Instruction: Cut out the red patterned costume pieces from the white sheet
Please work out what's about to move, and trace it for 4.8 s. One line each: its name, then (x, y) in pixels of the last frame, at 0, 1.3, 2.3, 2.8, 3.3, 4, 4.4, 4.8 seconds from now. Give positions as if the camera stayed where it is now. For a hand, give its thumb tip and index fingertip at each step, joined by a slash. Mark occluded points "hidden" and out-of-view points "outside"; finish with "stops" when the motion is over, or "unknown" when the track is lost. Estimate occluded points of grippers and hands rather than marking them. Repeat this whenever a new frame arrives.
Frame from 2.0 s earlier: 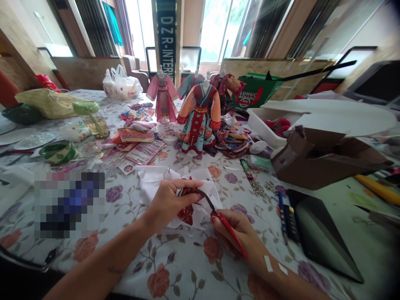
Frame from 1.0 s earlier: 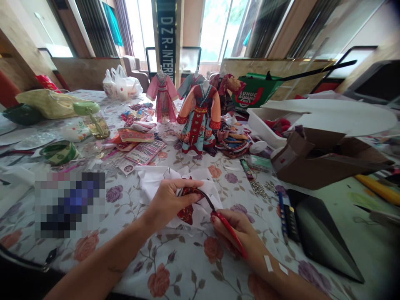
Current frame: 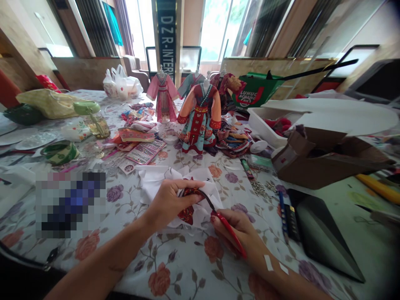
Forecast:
red-handled scissors: (221, 218) (221, 218) (236, 198) (264, 183) (226, 223) (239, 202) stops
white sheet with red patterned costume pieces: (183, 201) (183, 201) (180, 191) (194, 197) (187, 222) (190, 219) stops
left hand: (203, 196)/(205, 184) (202, 195)/(204, 183) (219, 216)/(219, 183) (191, 259)/(200, 240) (206, 214)/(201, 198) (203, 205)/(194, 197) (206, 203)/(207, 191) (201, 198)/(206, 199)
right hand: (210, 214)/(225, 236) (209, 213)/(225, 234) (214, 198)/(222, 196) (239, 187)/(251, 184) (209, 225)/(221, 222) (218, 209)/(228, 206) (217, 208)/(226, 206) (216, 204)/(225, 204)

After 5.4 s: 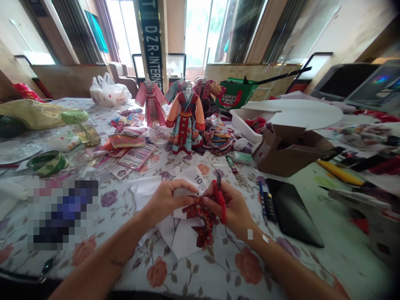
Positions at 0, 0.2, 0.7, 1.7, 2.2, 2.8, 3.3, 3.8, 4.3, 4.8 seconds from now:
red-handled scissors: (219, 194) (220, 194) (240, 190) (210, 213) stops
left hand: (196, 200)/(198, 191) (195, 199)/(201, 195) (190, 190)/(194, 184) (189, 191)/(193, 184) (190, 192)/(192, 184) (192, 192)/(193, 183) stops
right hand: (202, 198)/(210, 197) (202, 197)/(210, 197) (220, 188)/(221, 192) (197, 213)/(205, 228) (197, 213)/(204, 228) (196, 215)/(204, 228) stops

